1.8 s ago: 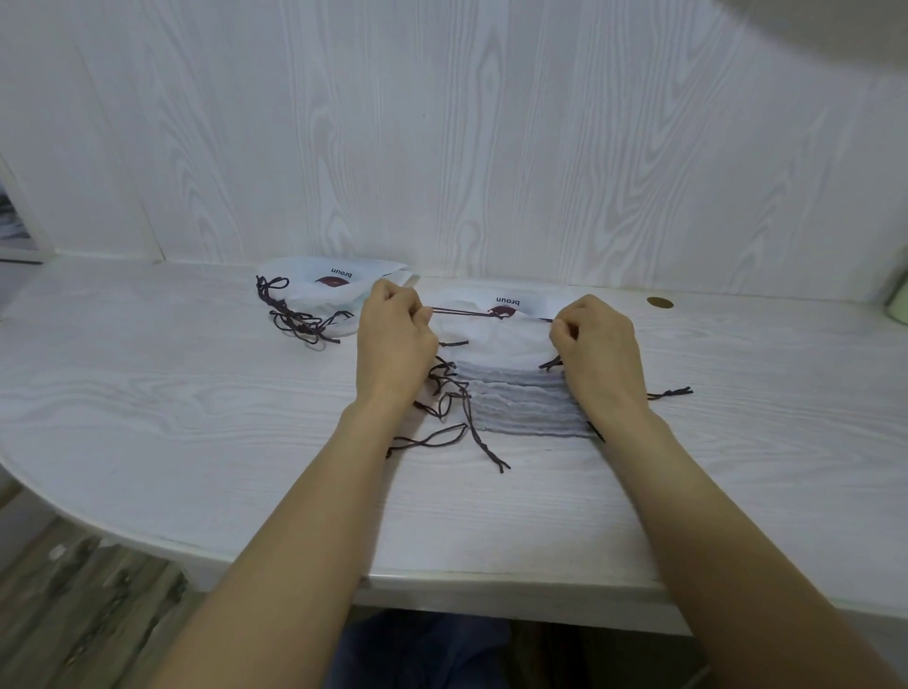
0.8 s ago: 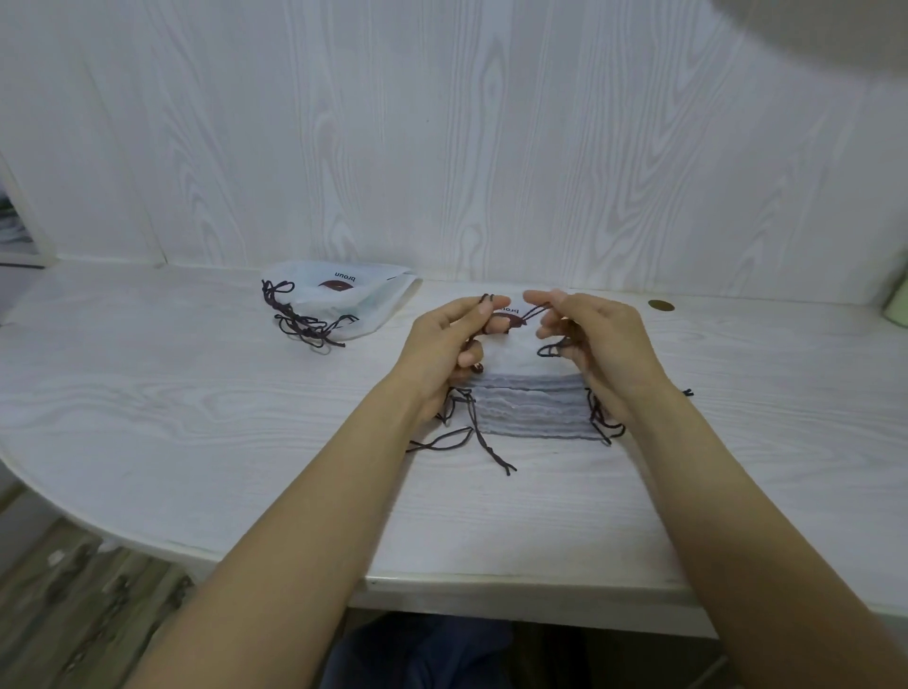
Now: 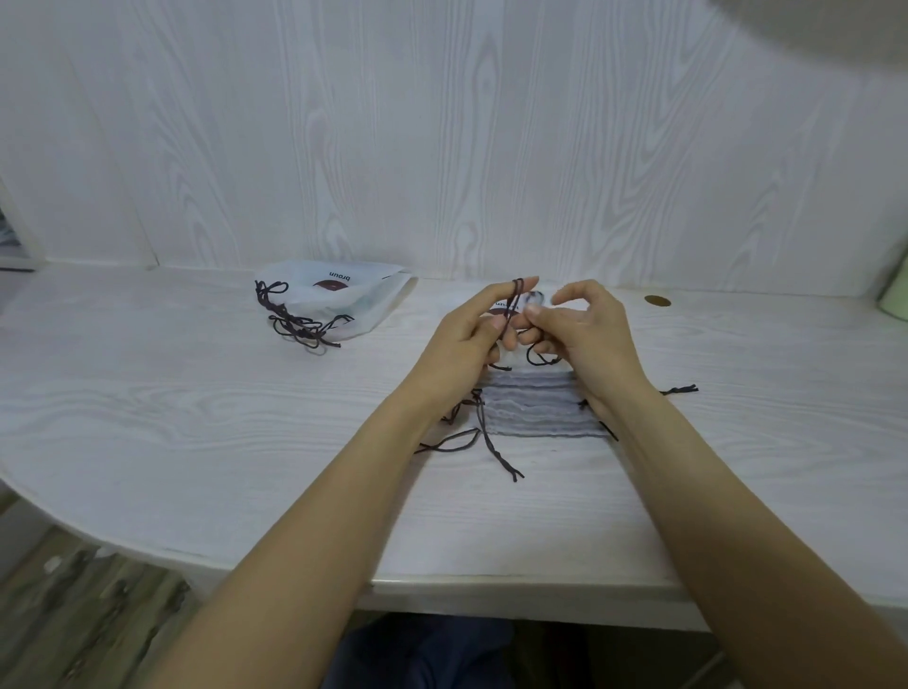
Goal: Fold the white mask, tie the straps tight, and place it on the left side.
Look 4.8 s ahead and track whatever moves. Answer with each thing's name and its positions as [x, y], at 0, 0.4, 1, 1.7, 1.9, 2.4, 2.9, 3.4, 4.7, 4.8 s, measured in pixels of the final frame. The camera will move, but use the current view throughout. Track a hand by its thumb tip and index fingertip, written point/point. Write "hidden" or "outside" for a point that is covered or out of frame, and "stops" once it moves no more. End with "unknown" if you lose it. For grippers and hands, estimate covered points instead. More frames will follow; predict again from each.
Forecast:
left hand: [495, 315]/[531, 279] [504, 319]/[541, 290] [515, 328]/[497, 304] [488, 316]/[492, 295] [487, 316]/[493, 295] [530, 328]/[520, 301] [519, 308]/[519, 306] [501, 297]/[504, 304] [518, 320]/[518, 318] [515, 323]/[513, 304]
right hand: [530, 306]/[548, 300] [519, 319]/[503, 339] [526, 306]/[517, 319] [519, 313]/[507, 316] [517, 317]/[506, 314] [531, 296]/[514, 306] [529, 300]/[515, 307] [529, 299]/[508, 303] [531, 304]/[521, 303] [531, 304]/[521, 301]

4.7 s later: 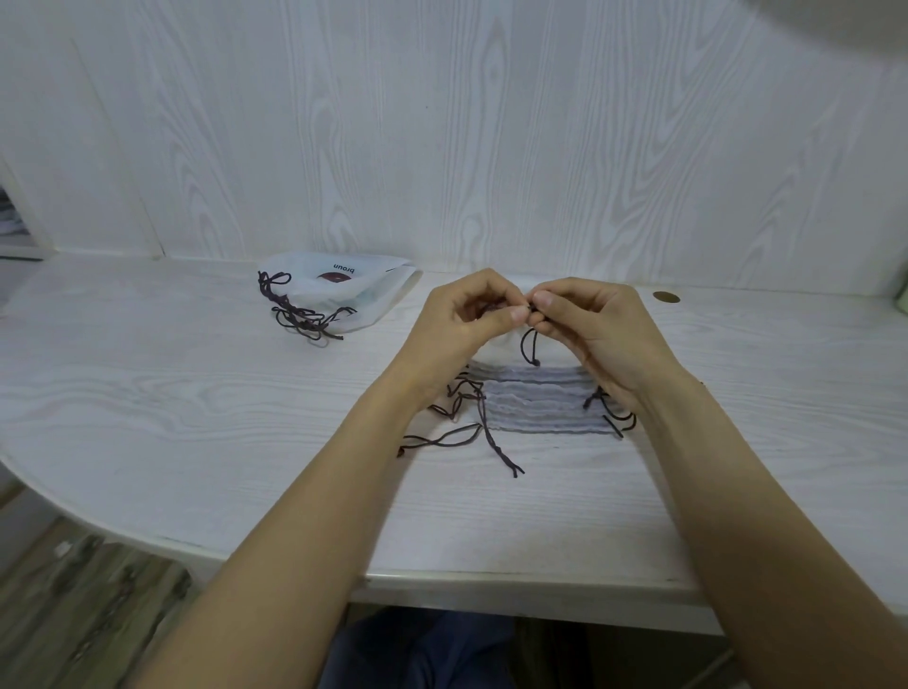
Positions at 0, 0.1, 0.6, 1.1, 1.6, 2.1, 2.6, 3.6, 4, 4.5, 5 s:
white drawstring pouch with brown bear print: [516, 334] [519, 333] [512, 329] [516, 328] [511, 325] [510, 319] [508, 318] [486, 259] [463, 244] [329, 250] [325, 268]
left hand: [522, 314]/[522, 312] [519, 318]/[517, 298] [509, 294]/[514, 288] [494, 281]/[518, 285] [492, 295]/[500, 308] [454, 303]/[467, 310] [426, 312]/[446, 307] [393, 198]/[406, 239] [440, 205]/[439, 213] [279, 227]/[291, 208] [293, 226]/[303, 227]
right hand: [535, 298]/[525, 296] [535, 298]/[525, 295] [525, 312]/[522, 298] [537, 288]/[536, 291] [523, 295]/[523, 298] [553, 296]/[553, 309] [569, 296]/[568, 315] [549, 259]/[549, 228] [488, 259]/[537, 192] [345, 262]/[376, 219] [357, 261]/[373, 240]

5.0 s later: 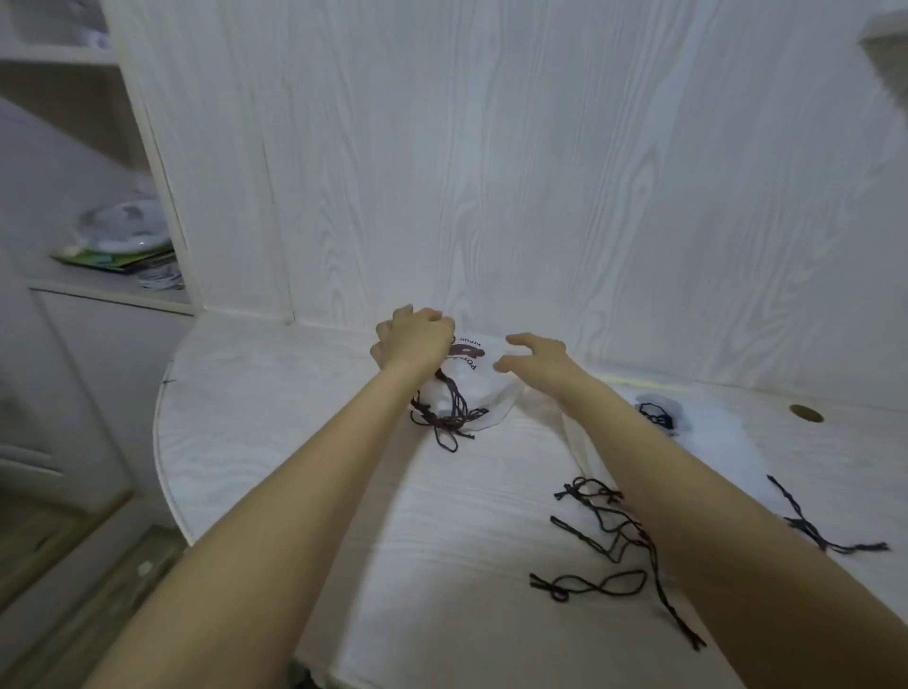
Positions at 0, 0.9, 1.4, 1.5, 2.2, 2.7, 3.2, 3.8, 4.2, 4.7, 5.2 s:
white drawstring pouch with black cartoon print: [701, 446] [686, 451] [676, 438] [675, 439] [675, 444] [684, 459] [684, 460] [681, 457] [697, 468] [708, 442] [716, 454]
left hand: [442, 327]/[444, 322] [633, 433]/[623, 453] [605, 420]/[600, 415] [599, 416]/[602, 422] [556, 414]/[571, 412] [653, 455]/[619, 443] [656, 448]/[593, 440] [608, 420]/[580, 445] [655, 434]/[665, 476] [671, 440]/[693, 441] [654, 425]/[671, 431]
right hand: [496, 361]/[505, 335] [711, 457]/[701, 436] [733, 428]/[722, 424] [743, 432]/[733, 415] [773, 427]/[793, 435] [711, 455]/[740, 455] [694, 461]/[769, 484] [730, 449]/[788, 496] [722, 440]/[729, 482] [699, 449]/[687, 459] [685, 461]/[677, 481]

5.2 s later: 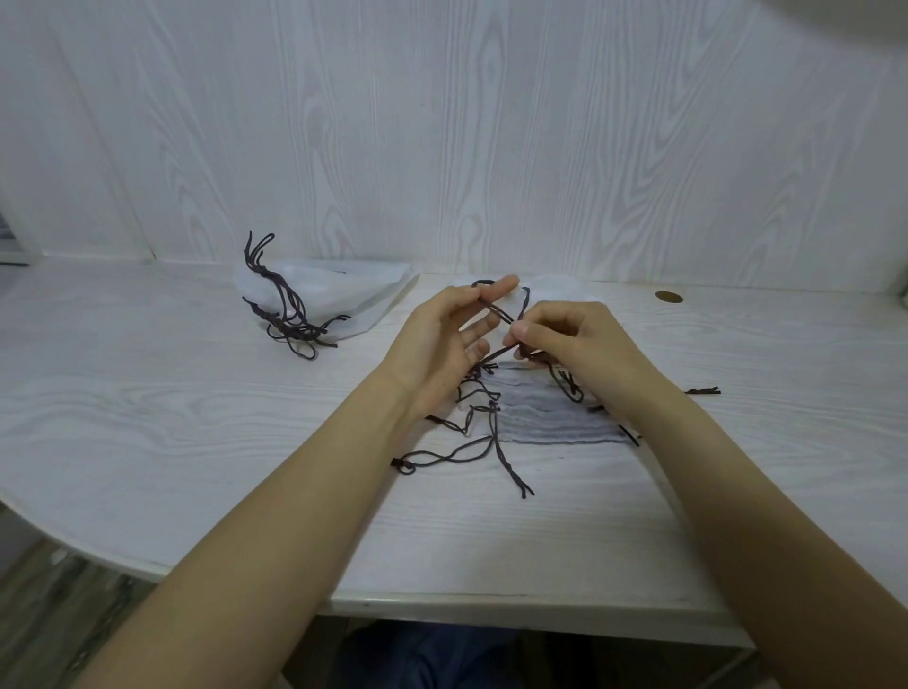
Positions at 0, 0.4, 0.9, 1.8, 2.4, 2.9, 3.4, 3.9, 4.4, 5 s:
white drawstring pouch with black cartoon print: [528, 305] [510, 317] [532, 313] [516, 322] [512, 316] [522, 318] [510, 319] [516, 317] stops
left hand: [485, 294]/[496, 295] [476, 291]/[475, 298] [510, 305]/[516, 323] [500, 324]/[487, 312] [448, 312]/[444, 321] [483, 314]/[477, 332] [484, 281]/[504, 292] [516, 316]/[542, 308] [515, 320]/[533, 302] [517, 327]/[501, 305]
right hand: [513, 325]/[507, 345] [536, 312]/[533, 329] [510, 354]/[515, 367] [554, 319]/[553, 338] [577, 312]/[571, 331] [576, 289]/[574, 301] [536, 295]/[526, 298] [533, 306]/[538, 294] [517, 321]/[508, 331] [536, 299]/[522, 308]

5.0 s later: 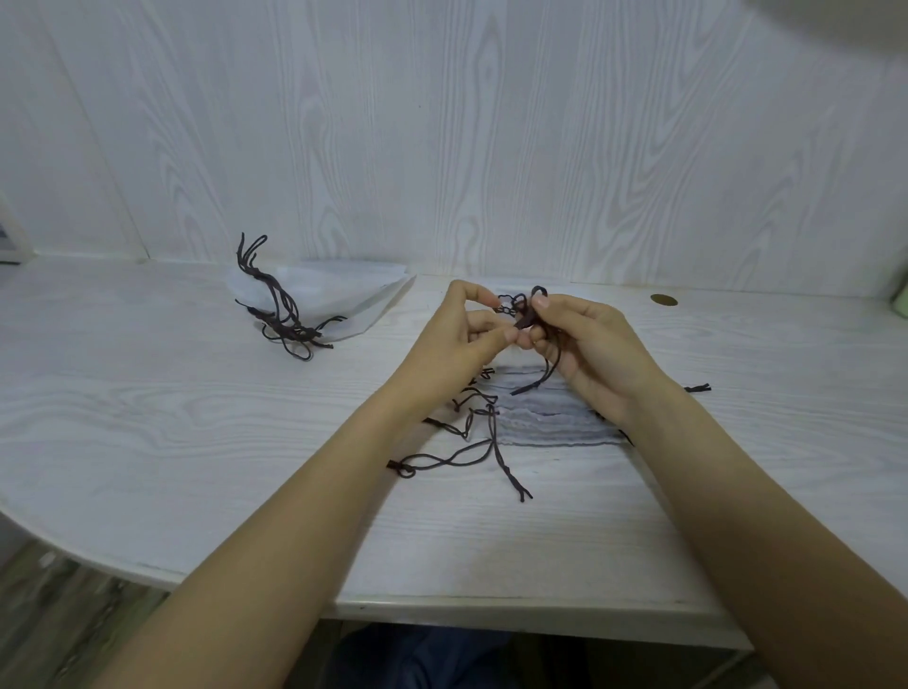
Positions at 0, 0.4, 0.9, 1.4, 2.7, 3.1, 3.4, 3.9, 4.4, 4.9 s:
white drawstring pouch with black cartoon print: [514, 317] [510, 316] [509, 321] [509, 324] [509, 325] [502, 324] [504, 323] [498, 304] [503, 280] [404, 218]
left hand: [513, 329]/[498, 307] [509, 316]/[480, 299] [515, 310]/[491, 300] [508, 306]/[490, 287] [469, 292]/[476, 299] [421, 307]/[443, 303] [419, 302]/[443, 300] [427, 264]/[413, 271] [471, 259]/[471, 250] [336, 197]/[357, 142]
right hand: [533, 301]/[519, 310] [530, 303]/[516, 310] [518, 323]/[516, 316] [512, 327]/[513, 320] [549, 293]/[546, 294] [552, 302]/[549, 308] [559, 301]/[565, 313] [546, 282]/[549, 291] [572, 232]/[571, 252] [447, 265]/[464, 195]

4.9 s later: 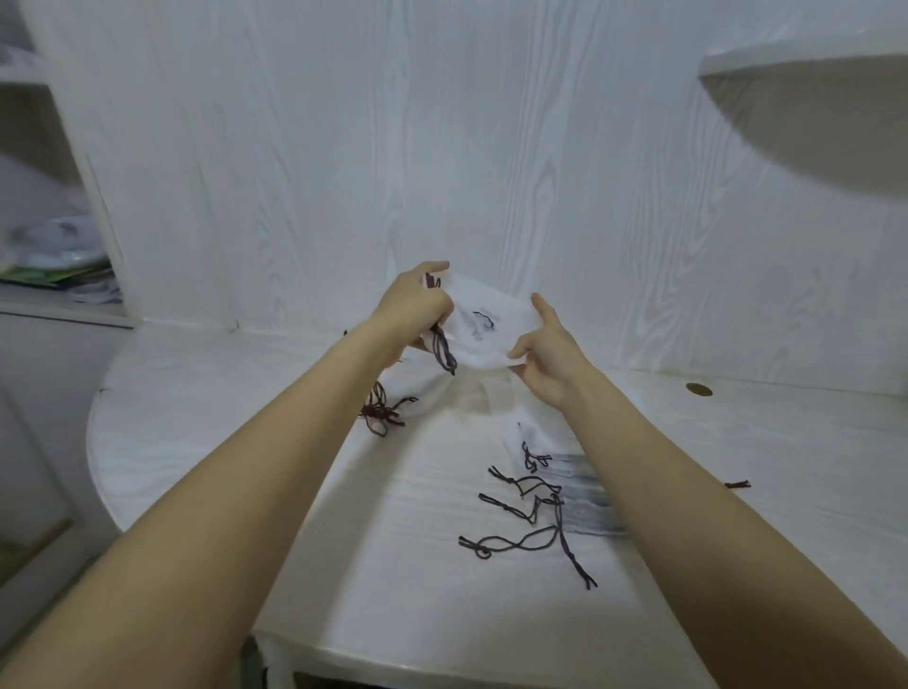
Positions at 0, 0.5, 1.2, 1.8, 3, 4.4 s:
white drawstring pouch with black cartoon print: [480, 322] [400, 369] stops
white drawstring pouch with bear and POPULAR print: [548, 428] [548, 428] [548, 428] [572, 416] [565, 408] [555, 407]
left hand: [433, 311]/[448, 264] [357, 360]/[373, 350] [489, 360]/[509, 352] [545, 405]/[542, 413] [512, 397]/[514, 380] [530, 410]/[500, 397]
right hand: [514, 363]/[527, 301] [428, 361]/[431, 340] [535, 379]/[522, 374] [602, 432]/[593, 419] [615, 399]/[611, 404] [586, 414]/[606, 407]

